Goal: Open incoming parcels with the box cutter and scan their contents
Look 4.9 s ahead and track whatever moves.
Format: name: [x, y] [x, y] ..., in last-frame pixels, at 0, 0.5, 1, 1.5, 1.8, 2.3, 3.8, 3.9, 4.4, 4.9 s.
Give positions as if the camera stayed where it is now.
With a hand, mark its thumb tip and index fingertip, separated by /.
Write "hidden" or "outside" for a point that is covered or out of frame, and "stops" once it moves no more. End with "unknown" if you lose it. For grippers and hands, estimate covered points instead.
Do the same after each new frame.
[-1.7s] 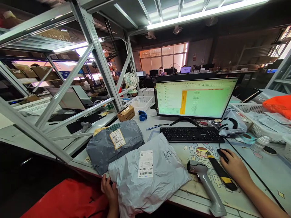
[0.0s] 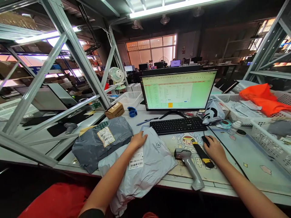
left hand: [146, 134]/[143, 132] [158, 131]/[155, 129] [164, 132]/[161, 127] [165, 132]/[162, 127] [164, 130]/[161, 126] stops
right hand: [205, 142]/[205, 136] [205, 142]/[204, 136] [186, 132]/[184, 129] [180, 126]/[179, 121] [182, 129]/[180, 125] [178, 128]/[179, 122] [169, 132]/[168, 128] [169, 132]/[168, 128] [168, 131]/[168, 129] [169, 130]/[169, 124]

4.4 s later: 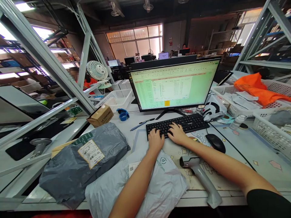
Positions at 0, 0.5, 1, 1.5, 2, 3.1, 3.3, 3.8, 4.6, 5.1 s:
black computer mouse: [216, 143] [216, 143] [216, 143] [216, 143] [216, 143] [216, 143] [216, 143] [216, 143] [211, 138] [216, 144]
right hand: [168, 133]/[168, 131] [169, 132]/[168, 125] [184, 131]/[184, 125] [179, 129]/[179, 123] [177, 127]/[178, 121] [177, 128]/[176, 123] [172, 132]/[170, 127] [170, 132]/[168, 125] [205, 136]/[204, 132] [200, 128]/[199, 125]

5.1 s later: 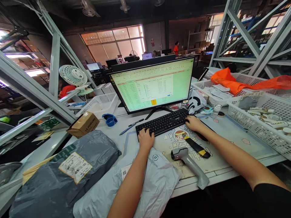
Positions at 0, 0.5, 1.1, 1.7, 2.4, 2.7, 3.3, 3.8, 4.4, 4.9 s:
right hand: [186, 122]/[185, 119] [186, 117]/[183, 114] [191, 119]/[188, 118] [191, 123]/[189, 120] [194, 131]/[193, 126] [172, 125]/[173, 120] [184, 119]/[183, 114] [196, 132]/[196, 126] stops

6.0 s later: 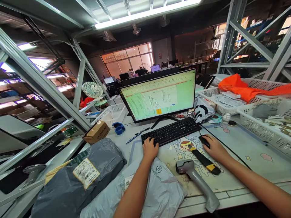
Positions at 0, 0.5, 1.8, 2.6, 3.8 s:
left hand: [156, 143]/[154, 138] [156, 143]/[154, 138] [156, 143]/[154, 138] [157, 143]/[154, 138] [143, 128]/[144, 126]

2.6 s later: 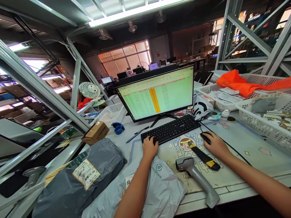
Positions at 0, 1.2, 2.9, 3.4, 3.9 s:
light gray poly mailer parcel: [136, 191] [136, 191] [139, 196] [133, 201] [127, 207]
gray barcode scanner: [198, 177] [198, 177] hidden [269, 154] [269, 154]
left hand: [156, 142]/[154, 137] [142, 127]/[143, 125] outside unknown

